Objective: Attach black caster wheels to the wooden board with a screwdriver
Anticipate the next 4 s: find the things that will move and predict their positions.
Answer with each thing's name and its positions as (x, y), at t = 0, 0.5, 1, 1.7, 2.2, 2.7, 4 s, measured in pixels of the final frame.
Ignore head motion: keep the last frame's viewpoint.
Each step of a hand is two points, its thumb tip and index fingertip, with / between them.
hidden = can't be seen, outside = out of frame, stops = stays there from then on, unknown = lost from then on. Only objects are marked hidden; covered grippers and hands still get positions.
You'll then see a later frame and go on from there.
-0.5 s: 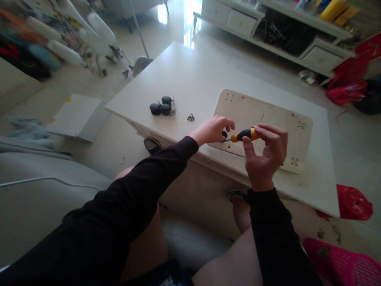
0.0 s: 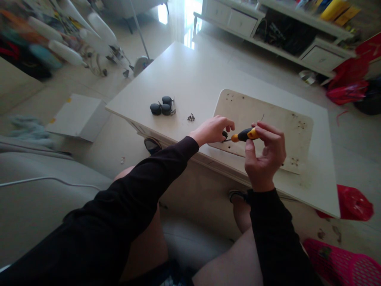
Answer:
yellow and black screwdriver: (244, 135) (245, 134) (245, 135) (243, 134) (243, 134) (245, 135) (259, 153)
left hand: (222, 135)/(233, 133) (225, 139)/(234, 138) (222, 136)/(233, 134) (228, 143)/(234, 140) (229, 138)/(232, 140) (224, 137)/(240, 125) (210, 145)/(210, 148)
right hand: (246, 142)/(253, 130) (244, 141)/(253, 132) (243, 141)/(255, 130) (243, 142)/(251, 126) (242, 137)/(250, 133) (245, 142)/(258, 131) (270, 143)/(275, 142)

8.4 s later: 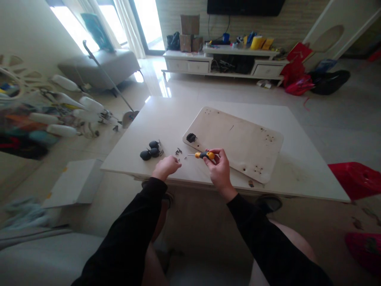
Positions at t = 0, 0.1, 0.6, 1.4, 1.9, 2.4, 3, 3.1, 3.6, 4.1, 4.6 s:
left hand: (180, 165)/(178, 167) (181, 166)/(179, 167) (183, 165)/(181, 168) (180, 173)/(180, 171) stops

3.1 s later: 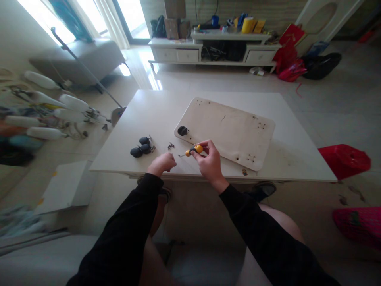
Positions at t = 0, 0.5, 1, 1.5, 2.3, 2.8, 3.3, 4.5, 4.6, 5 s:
yellow and black screwdriver: (192, 151) (193, 148) (192, 152) (192, 153) (201, 146) (203, 146) (205, 145) stops
left hand: (173, 167)/(174, 167) (172, 167)/(174, 167) (173, 167)/(175, 167) (174, 167)/(175, 167) (177, 161)/(178, 161) (177, 158)/(178, 159) (178, 157)/(178, 157) (178, 158)/(179, 158) (178, 157)/(179, 158) (178, 154)/(179, 154)
right hand: (189, 148)/(197, 148) (191, 148)/(199, 146) (190, 150)/(198, 148) (190, 149)/(198, 148) (205, 141)/(212, 140) (207, 140)/(214, 140) (210, 138)/(218, 140) (211, 138)/(218, 140) (211, 138)/(218, 140) (215, 135)/(222, 139)

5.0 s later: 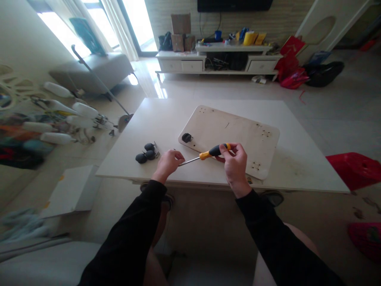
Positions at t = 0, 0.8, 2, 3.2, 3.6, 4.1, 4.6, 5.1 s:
yellow and black screwdriver: (212, 153) (217, 149) (224, 148) (249, 145) (294, 148) (325, 156) (335, 162) (324, 160)
black caster wheel: (150, 155) (150, 155) (150, 155) (156, 153) (212, 150) (254, 163) stops
small metal screw: (179, 164) (185, 155) (190, 154) (210, 149) (246, 145) (287, 159) (298, 165) (295, 166)
left hand: (182, 160)/(183, 161) (185, 158)/(185, 159) (191, 156)/(190, 157) (160, 157)/(156, 151) (217, 156)/(210, 146) (245, 167)/(258, 162) (246, 167)/(260, 159) (250, 168)/(256, 161)
right hand: (219, 143)/(226, 147) (226, 141)/(234, 145) (231, 139)/(242, 146) (260, 136)/(268, 144) (311, 143)/(320, 150) (328, 152)/(350, 152) (342, 157)/(358, 159) (324, 158)/(338, 156)

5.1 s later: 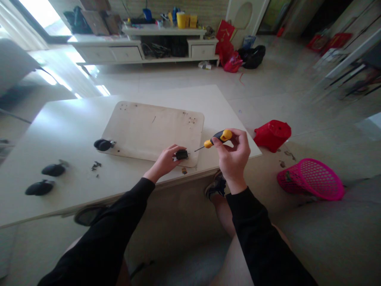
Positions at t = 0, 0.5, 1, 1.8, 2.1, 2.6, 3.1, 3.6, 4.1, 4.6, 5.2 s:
yellow and black screwdriver: (215, 140) (211, 140) (208, 141) (205, 142) (205, 142) (203, 143) (201, 143) (196, 142) (192, 141) stops
right hand: (213, 137)/(224, 133) (209, 138)/(220, 133) (205, 139)/(216, 133) (202, 141)/(212, 133) (201, 142)/(212, 134) (199, 144)/(208, 135) (197, 145)/(204, 134) (195, 145)/(195, 129) (191, 143)/(189, 127) (186, 146)/(186, 135) (190, 141)/(192, 140)

